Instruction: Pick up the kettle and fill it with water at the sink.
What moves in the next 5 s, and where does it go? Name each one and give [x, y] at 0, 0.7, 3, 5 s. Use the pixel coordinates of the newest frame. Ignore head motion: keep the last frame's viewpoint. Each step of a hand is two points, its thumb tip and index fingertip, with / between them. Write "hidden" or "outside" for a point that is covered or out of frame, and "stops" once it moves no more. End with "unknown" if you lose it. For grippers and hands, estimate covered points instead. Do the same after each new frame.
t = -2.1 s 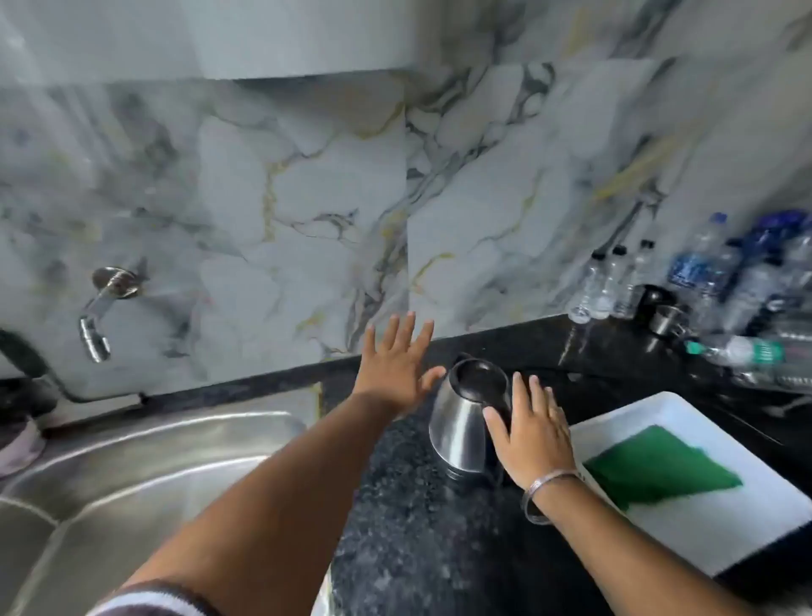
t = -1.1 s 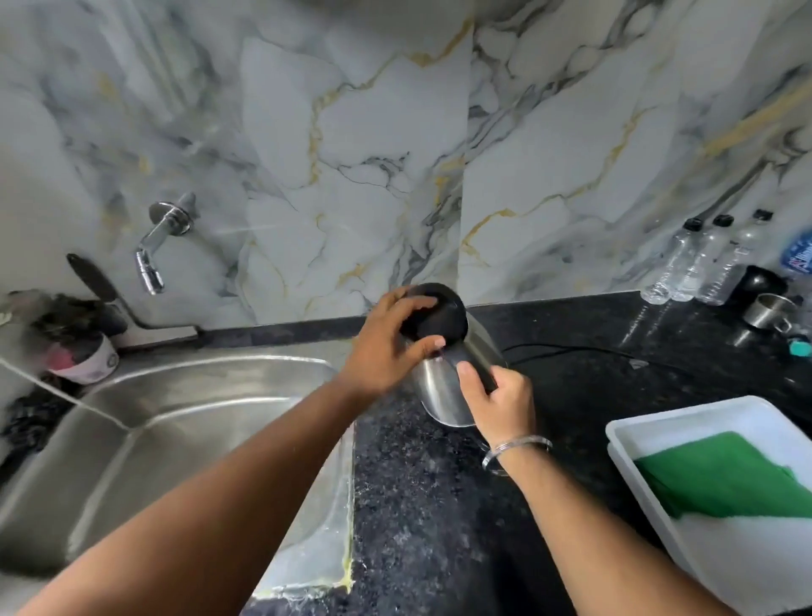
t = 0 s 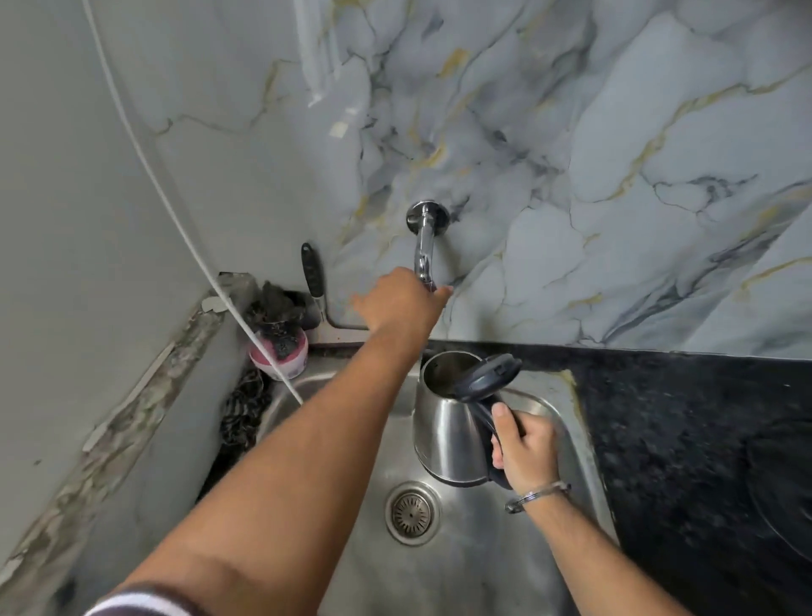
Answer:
steel electric kettle with black lid and handle: [454, 422] [430, 400] [440, 407] [440, 416]
chrome tap twist nozzle: [425, 279] [425, 294] stops
left hand: [450, 283]/[419, 301] [427, 295]/[423, 304] [435, 409]/[411, 381] [428, 418]/[409, 388]
right hand: [497, 405]/[503, 449] [478, 385]/[480, 425] [511, 376]/[510, 368] [512, 391]/[509, 378]

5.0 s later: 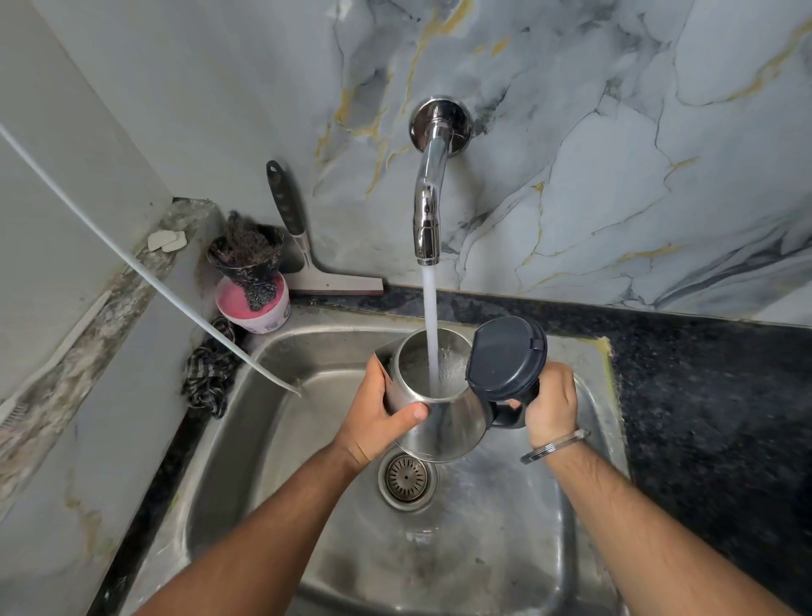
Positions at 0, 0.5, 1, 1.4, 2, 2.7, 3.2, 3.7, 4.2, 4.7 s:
right hand: [537, 372]/[537, 364] [538, 367]/[532, 365] [534, 373]/[528, 388] [526, 376]/[527, 385] [525, 370]/[519, 394] [524, 370]/[514, 392] [526, 370]/[517, 393] [528, 367]/[517, 393] [526, 373]/[528, 387] [530, 361]/[513, 385]

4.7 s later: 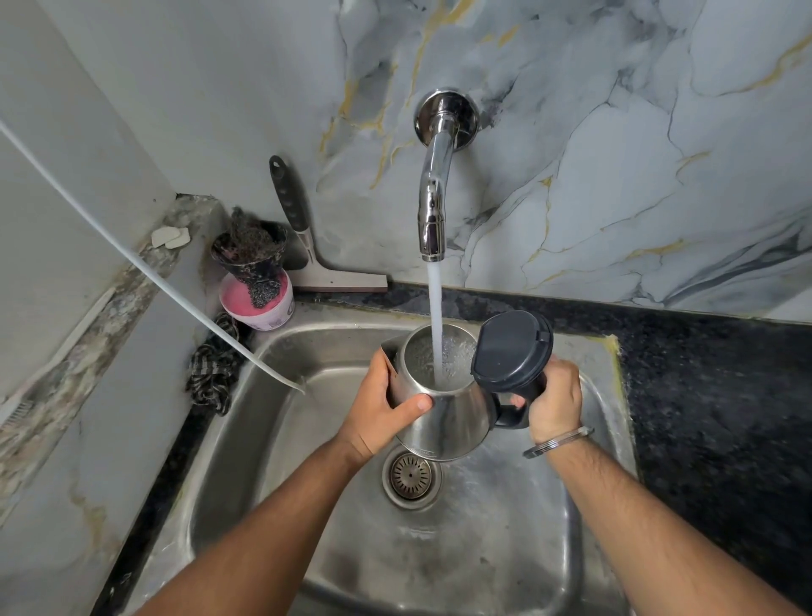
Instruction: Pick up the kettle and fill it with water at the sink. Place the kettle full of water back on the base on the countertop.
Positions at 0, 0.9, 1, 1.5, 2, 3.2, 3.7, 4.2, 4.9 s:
steel electric kettle with black lid and handle: [444, 395] [442, 394] [442, 394] [454, 404] [519, 498] outside outside outside outside
left hand: [430, 393]/[411, 349] [463, 219]/[429, 225] [465, 213]/[427, 219] [461, 256]/[441, 217] [596, 445]/[597, 389] outside outside outside outside
right hand: [537, 360]/[519, 383] [539, 357]/[509, 381] [539, 359]/[509, 379] [550, 373]/[538, 403] [653, 449]/[618, 462] outside outside outside outside

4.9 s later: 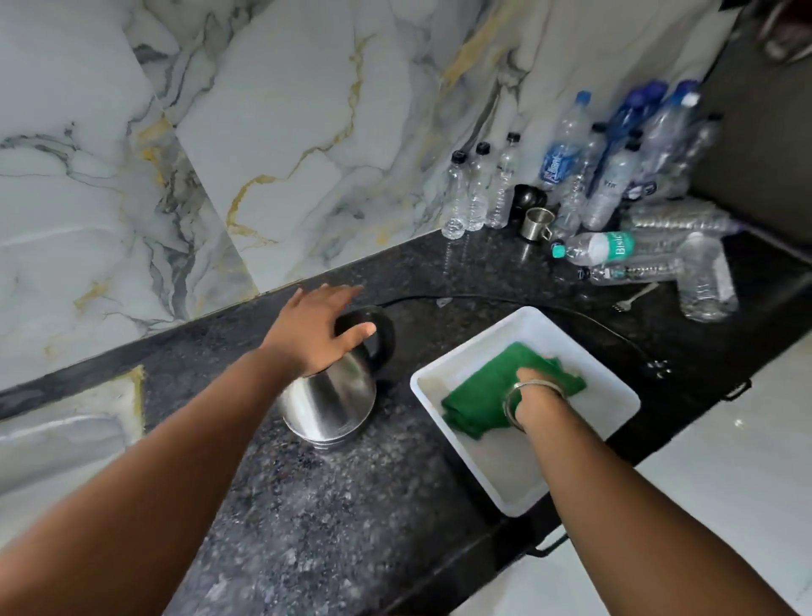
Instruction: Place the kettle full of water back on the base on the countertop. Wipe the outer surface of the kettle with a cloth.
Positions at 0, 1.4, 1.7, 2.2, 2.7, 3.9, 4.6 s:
steel electric kettle with black lid and handle: [329, 385] [325, 383] [317, 384] [319, 384] [315, 380] stops
green cloth: [507, 387] [392, 378] [367, 350] [402, 354] [382, 387] [374, 357] [371, 337]
left hand: [369, 319]/[355, 284] [351, 309]/[322, 279] [346, 303]/[322, 275] [314, 297]/[278, 303] [324, 297]/[333, 273] [314, 309]/[287, 277] [303, 327]/[274, 295]
right hand: [515, 369]/[524, 380] [399, 343]/[383, 361] [349, 341]/[359, 331] [388, 333]/[389, 342] [361, 376]/[366, 385] [363, 352]/[355, 353] [361, 312]/[349, 329]

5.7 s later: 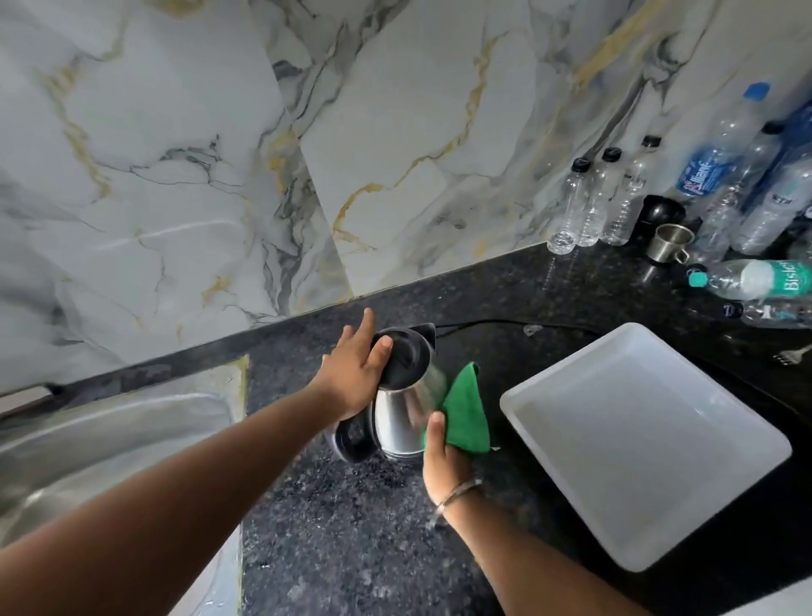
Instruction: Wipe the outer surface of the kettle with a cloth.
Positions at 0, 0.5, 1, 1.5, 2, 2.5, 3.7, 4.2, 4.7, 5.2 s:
green cloth: [464, 413] [450, 335] [466, 384] [396, 414] [460, 458] [465, 392] [382, 345] [411, 280] [460, 314] [620, 258]
left hand: [387, 335]/[367, 307] [381, 332]/[381, 332] [382, 333]/[366, 313] [388, 339]/[367, 323] [383, 330]/[369, 313] [392, 332]/[348, 306] [412, 380]/[367, 336] [416, 381]/[360, 333] [417, 379]/[340, 320] [488, 304]/[585, 306]
right hand: [429, 409]/[439, 407] [453, 311]/[445, 327] [407, 336]/[401, 349] [348, 428]/[352, 394] [469, 431]/[452, 446] [443, 338]/[446, 361] [375, 363]/[387, 362] [394, 262]/[404, 274] [470, 276]/[457, 290] [669, 193]/[619, 200]

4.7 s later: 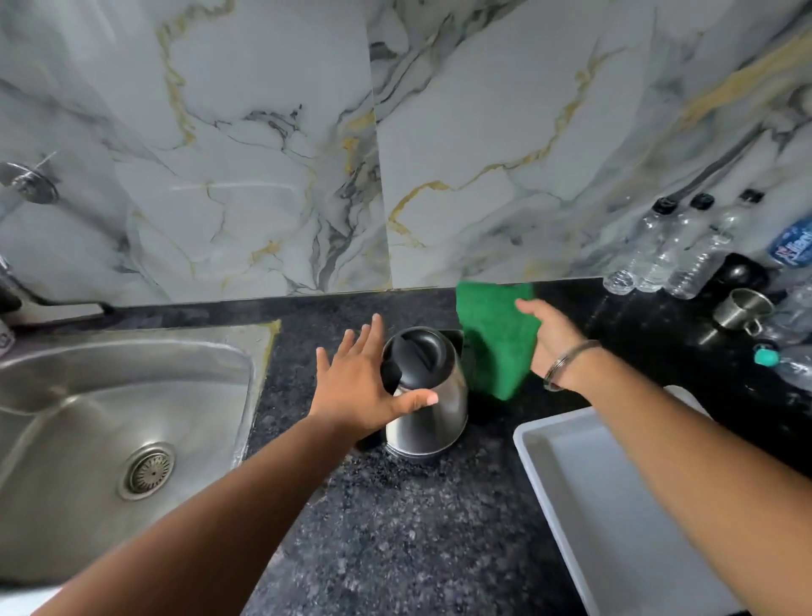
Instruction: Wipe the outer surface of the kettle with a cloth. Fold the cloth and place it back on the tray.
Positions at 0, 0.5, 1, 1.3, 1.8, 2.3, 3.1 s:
green cloth: [496, 334] [689, 324] [688, 449] [677, 471] [694, 495] [687, 441] [629, 486]
left hand: [438, 391]/[375, 311] [530, 336]/[634, 363] [612, 460]/[604, 455] [618, 434]/[631, 428] [659, 444]/[672, 436] [665, 433]/[670, 432] [609, 512]/[602, 458]
right hand: [516, 299]/[498, 309] [769, 267]/[705, 260] [768, 445]/[766, 422] [763, 519]/[744, 474] [710, 492]/[703, 473] [769, 442]/[751, 426] [627, 512]/[627, 458]

